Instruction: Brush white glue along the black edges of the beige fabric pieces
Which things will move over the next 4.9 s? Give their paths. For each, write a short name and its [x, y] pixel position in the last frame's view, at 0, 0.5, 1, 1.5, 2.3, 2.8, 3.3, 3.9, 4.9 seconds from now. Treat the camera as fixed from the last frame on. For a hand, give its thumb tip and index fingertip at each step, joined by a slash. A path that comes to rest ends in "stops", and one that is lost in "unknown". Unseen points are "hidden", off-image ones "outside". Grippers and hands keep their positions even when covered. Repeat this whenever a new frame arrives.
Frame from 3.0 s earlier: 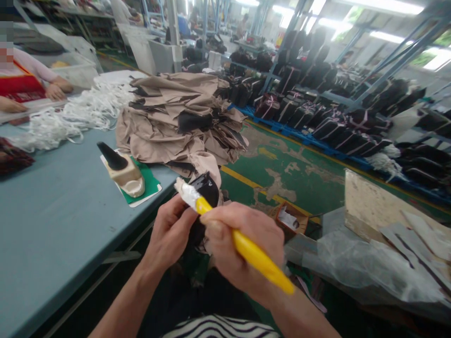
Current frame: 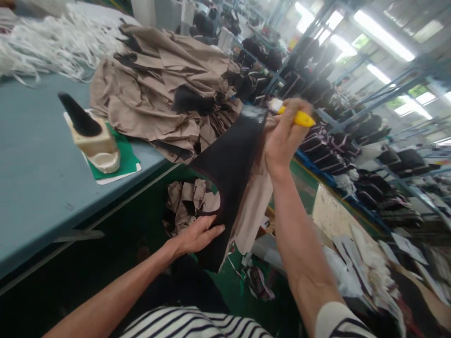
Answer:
yellow-handled glue brush: [290, 113] [295, 215] [263, 211] [245, 188] [193, 196] [118, 197] [115, 155] [110, 157] [115, 155]
beige fabric piece with black edges: [236, 178] [224, 223] [228, 216] [217, 209] [170, 213] [87, 223] [76, 208] [66, 207] [55, 210]
right hand: [298, 108]/[283, 111] [291, 217]/[282, 212] [250, 216]/[251, 206] [233, 195]/[231, 194] [182, 210]/[181, 209] [101, 206]/[103, 204] [112, 147]/[113, 158] [100, 154]/[104, 161] [108, 149]/[114, 159]

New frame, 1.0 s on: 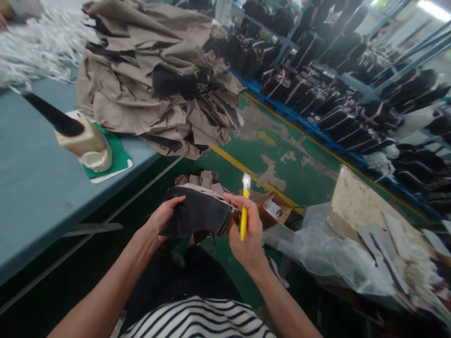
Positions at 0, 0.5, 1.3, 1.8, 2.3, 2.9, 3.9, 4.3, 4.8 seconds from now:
yellow-handled glue brush: [245, 207] [216, 180] [161, 194] [76, 200] [85, 154] [91, 157] [93, 154] [84, 169] [69, 153]
beige fabric piece with black edges: [201, 214] [185, 208] [135, 214] [44, 229] [54, 211] [46, 211] [35, 214] [23, 219] [0, 214]
right hand: [229, 213]/[229, 201] [201, 190]/[199, 189] [147, 210]/[146, 209] [58, 210]/[62, 208] [78, 147]/[86, 157] [80, 154]/[87, 162] [83, 149]/[95, 158] [79, 173]/[78, 175] [59, 146]/[74, 155]

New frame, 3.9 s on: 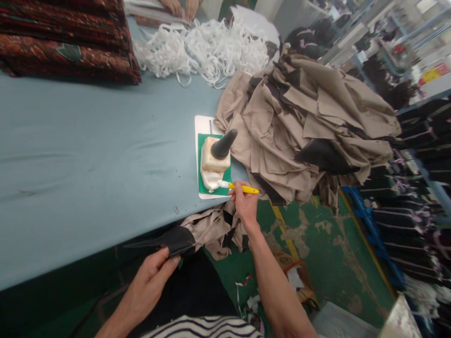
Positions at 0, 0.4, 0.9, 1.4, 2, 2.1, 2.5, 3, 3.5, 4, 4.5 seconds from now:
yellow-handled glue brush: [237, 187] [226, 198] [249, 201] [280, 253] [326, 334] [322, 335] outside outside outside [300, 329] [285, 333]
beige fabric piece with black edges: [190, 235] [186, 239] [192, 244] [208, 256] [214, 286] [216, 290] [219, 301] [230, 306] [234, 298] [226, 288] [218, 287]
left hand: [180, 254]/[188, 252] [178, 256]/[186, 255] [179, 257]/[187, 260] [195, 263]/[207, 249] [205, 306]/[200, 329] [206, 313]/outside outside outside outside [226, 331]/outside [217, 331]/outside
right hand: [237, 182]/[231, 186] [223, 201]/[217, 199] [254, 197]/[243, 198] [303, 249]/[280, 243] outside/[322, 316] [372, 337]/[321, 318] outside outside outside [326, 323]/[302, 330] [303, 325]/[284, 327]

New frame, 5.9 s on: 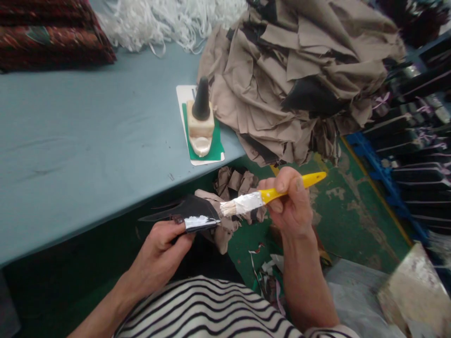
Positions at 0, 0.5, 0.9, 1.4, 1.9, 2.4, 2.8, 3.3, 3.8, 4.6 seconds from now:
yellow-handled glue brush: [271, 194] hidden hidden hidden hidden hidden hidden hidden hidden [288, 235]
beige fabric piece with black edges: [203, 214] [231, 264] hidden hidden hidden outside outside [294, 327] [285, 314] [167, 285]
left hand: [192, 228]/[197, 245] [238, 227]/[230, 203] unknown

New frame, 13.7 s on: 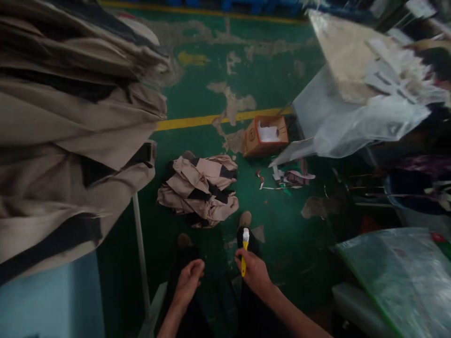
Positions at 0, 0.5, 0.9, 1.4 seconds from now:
yellow-handled glue brush: [245, 253] [242, 224] [244, 216] [251, 215]
left hand: [205, 260]/[204, 262] [208, 196]/[207, 197] [206, 187]/[205, 189] unknown
right hand: [240, 259]/[236, 256] [236, 227]/[234, 225] [238, 218]/[237, 216] [246, 216]/[244, 216]

